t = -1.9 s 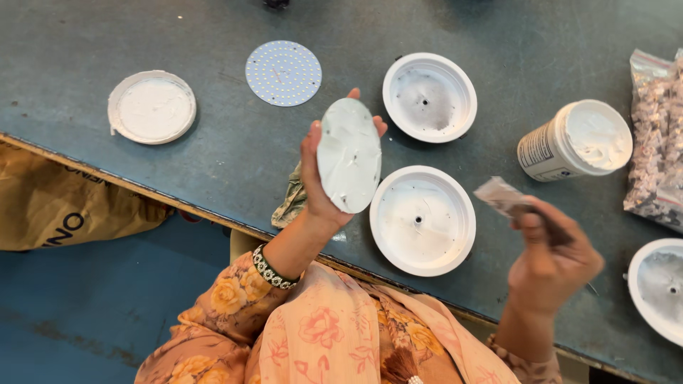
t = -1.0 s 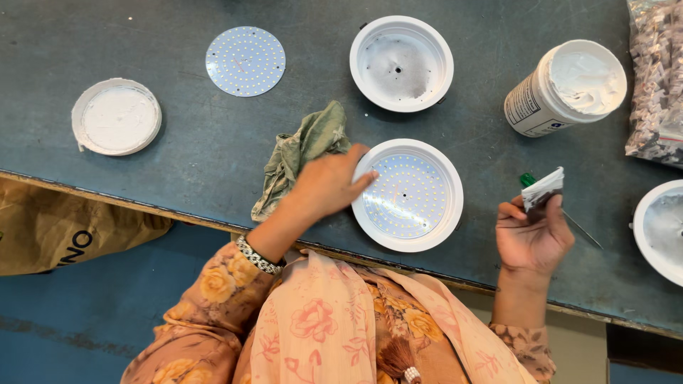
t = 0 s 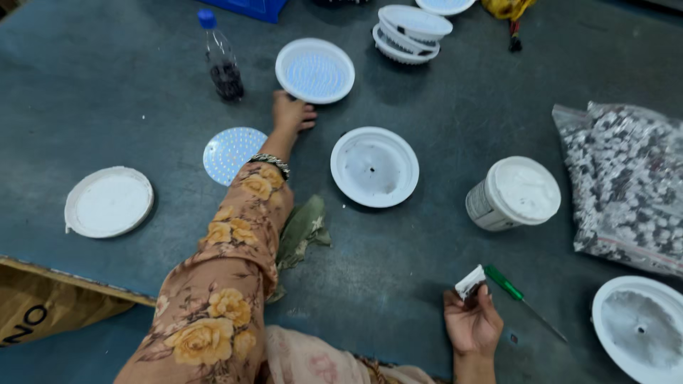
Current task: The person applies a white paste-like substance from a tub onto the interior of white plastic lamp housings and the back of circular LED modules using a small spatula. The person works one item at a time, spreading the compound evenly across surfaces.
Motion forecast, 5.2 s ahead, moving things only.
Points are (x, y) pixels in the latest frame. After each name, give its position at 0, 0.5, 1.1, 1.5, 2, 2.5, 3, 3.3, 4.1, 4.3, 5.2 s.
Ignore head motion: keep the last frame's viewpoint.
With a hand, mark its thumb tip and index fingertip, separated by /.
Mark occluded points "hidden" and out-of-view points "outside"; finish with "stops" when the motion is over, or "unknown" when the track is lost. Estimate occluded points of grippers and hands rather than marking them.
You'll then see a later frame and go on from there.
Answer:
round LED module: (315, 75) (298, 97) hidden hidden hidden hidden hidden hidden hidden hidden hidden
white plastic lamp housing: (315, 70) (297, 99) hidden hidden hidden hidden hidden hidden hidden hidden hidden
white plastic lamp housing: (375, 166) (370, 220) (386, 290) (385, 290) (386, 288) (382, 285) stops
small metal spatula: (471, 284) (459, 281) (383, 262) (378, 261) (378, 269) (359, 310) (535, 209) (529, 202) (545, 188) (557, 188) (557, 199)
left hand: (306, 93)/(296, 93) (334, 204)/(331, 191) (369, 254)/(344, 266) (365, 254)/(344, 266) (363, 252)/(341, 265) (361, 249)/(339, 261) (356, 246)/(332, 262) stops
right hand: (487, 290)/(486, 286) (478, 286)/(472, 273) (397, 278)/(385, 263) (390, 279)/(375, 266) (380, 289)/(370, 276) (368, 332)/(354, 314) (561, 230)/(547, 217) (554, 205)/(537, 205) (559, 197)/(554, 188) (562, 198)/(569, 186) (566, 200)/(565, 194)

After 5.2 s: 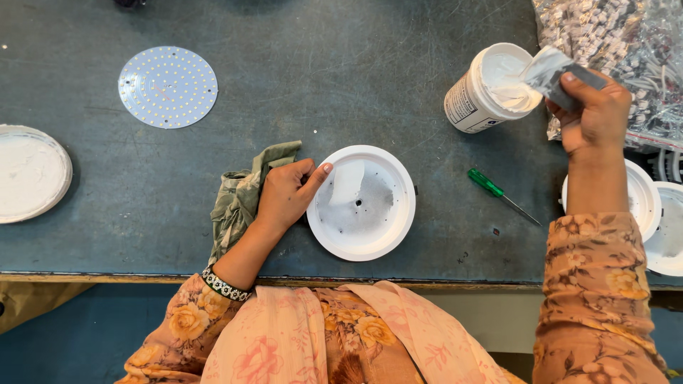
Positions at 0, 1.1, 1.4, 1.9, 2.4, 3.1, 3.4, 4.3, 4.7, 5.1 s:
small metal spatula: (557, 77) (373, 186) (384, 194) (384, 199) (371, 195) (362, 171) (367, 191) (382, 196) (386, 193) (382, 214)
left hand: (328, 166)/(309, 186) (340, 174)/(339, 161) stops
right hand: (568, 76)/(567, 68) (389, 205)/(378, 190) (388, 219)/(379, 201) (404, 209)/(391, 199) (388, 208)/(368, 198) (381, 177)/(366, 169) (386, 202)/(370, 192) (403, 197)/(390, 187) (398, 206)/(384, 196) (405, 224)/(387, 211)

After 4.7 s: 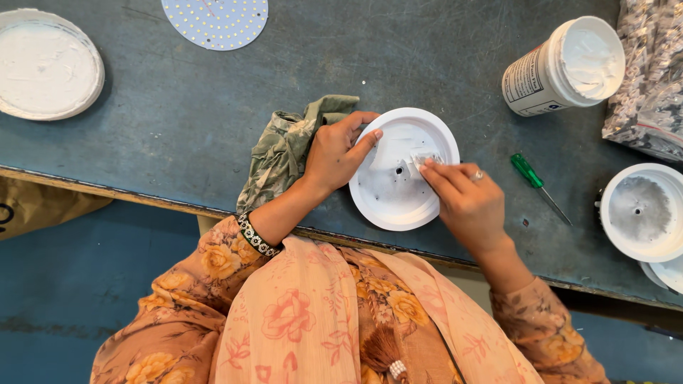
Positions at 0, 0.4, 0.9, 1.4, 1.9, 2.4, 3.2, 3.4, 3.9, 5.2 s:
white plastic lamp housing: (403, 169) (403, 169) (404, 169) (402, 154) (406, 161) (400, 163) stops
small metal spatula: (425, 164) (417, 185) (410, 192) (462, 166) (457, 163) (419, 151) (549, 120) (645, 80) (610, 58) (600, 75)
left hand: (379, 132)/(378, 119) (378, 131)/(378, 118) (379, 132)/(378, 119) (362, 157)/(345, 156) (390, 115)/(386, 107) (377, 120)/(378, 107) (373, 117)/(377, 105) (372, 114)/(375, 102) (372, 116)/(376, 105) (372, 117)/(375, 108)
right hand: (434, 181)/(423, 167) (438, 201)/(424, 183) (430, 210)/(413, 195) (474, 168)/(471, 155) (466, 166)/(465, 153) (429, 169)/(418, 154) (563, 139)/(555, 120) (657, 89)/(661, 71) (623, 61)/(618, 55) (613, 83)/(620, 68)

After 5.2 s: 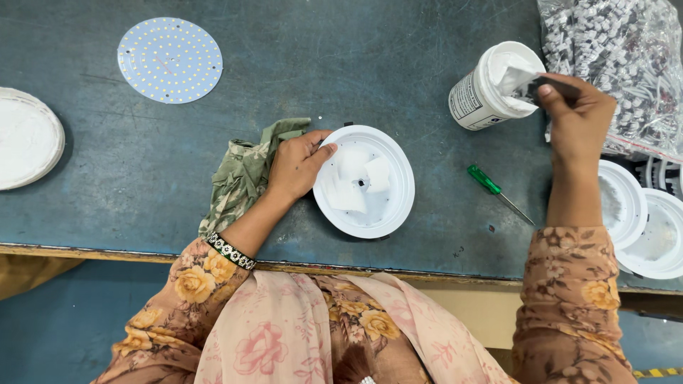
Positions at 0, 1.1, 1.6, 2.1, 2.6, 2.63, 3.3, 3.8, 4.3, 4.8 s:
white plastic lamp housing: (364, 181) (364, 182) (366, 181) (363, 182) (363, 181) (364, 182) (367, 164) (376, 169) stops
small metal spatula: (529, 85) (544, 113) (413, 146) (368, 166) (370, 167) (371, 165) (413, 173) (400, 162) (379, 196) (384, 151)
left hand: (333, 146)/(336, 136) (333, 145)/(336, 136) (336, 146)/(338, 135) (334, 145)/(336, 135) (334, 145)/(337, 136) (334, 145)/(337, 135) (331, 139)/(331, 134) (345, 137)/(333, 126) stops
right hand: (541, 91)/(544, 77) (568, 102)/(565, 96) (442, 158)/(429, 147) (386, 177)/(372, 167) (395, 180)/(381, 168) (395, 178)/(381, 167) (423, 184)/(419, 172) (420, 172)/(409, 158) (389, 217)/(373, 200) (404, 162)/(389, 152)

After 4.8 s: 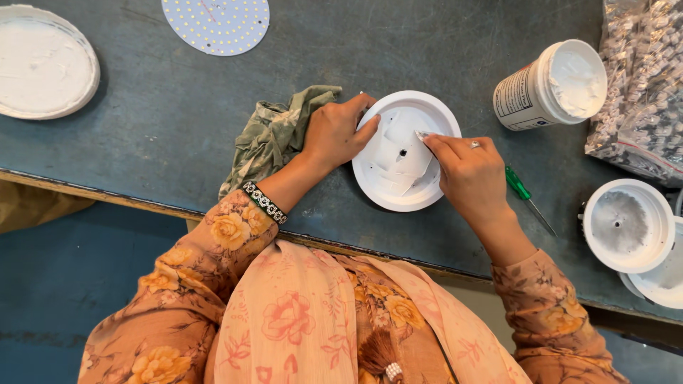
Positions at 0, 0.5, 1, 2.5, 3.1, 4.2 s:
small metal spatula: (424, 138) (415, 178) (453, 145) (480, 151) (448, 136) (419, 111)
left hand: (378, 117)/(374, 108) (380, 114)/(374, 105) (385, 125)/(371, 111) (390, 118)/(387, 105) stops
right hand: (442, 152)/(428, 139) (430, 195)/(423, 177) (465, 154)/(463, 139) (482, 145)/(483, 137) (446, 142)/(446, 132) (431, 119)/(424, 107)

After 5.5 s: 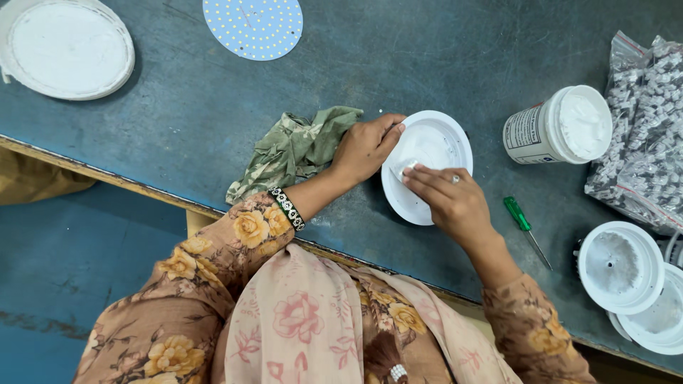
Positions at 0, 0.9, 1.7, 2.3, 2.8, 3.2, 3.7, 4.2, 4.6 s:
small metal spatula: (406, 171) (420, 155) (413, 156) (418, 199) (431, 151) (403, 179) (441, 143) (444, 174) (485, 171)
left hand: (401, 127)/(404, 121) (401, 124)/(404, 118) (399, 122)/(402, 116) (399, 123)/(402, 117) (399, 120)/(404, 115) (398, 120)/(402, 114) (396, 119)/(402, 114) (399, 118)/(402, 113) (394, 139)/(376, 129)
right hand: (430, 187)/(405, 177) (440, 168)/(426, 156) (429, 161)/(422, 153) (444, 219)/(418, 208) (448, 162)/(441, 151) (421, 191)/(407, 181) (453, 152)/(448, 143) (464, 190)/(463, 173) (489, 174)/(490, 164)

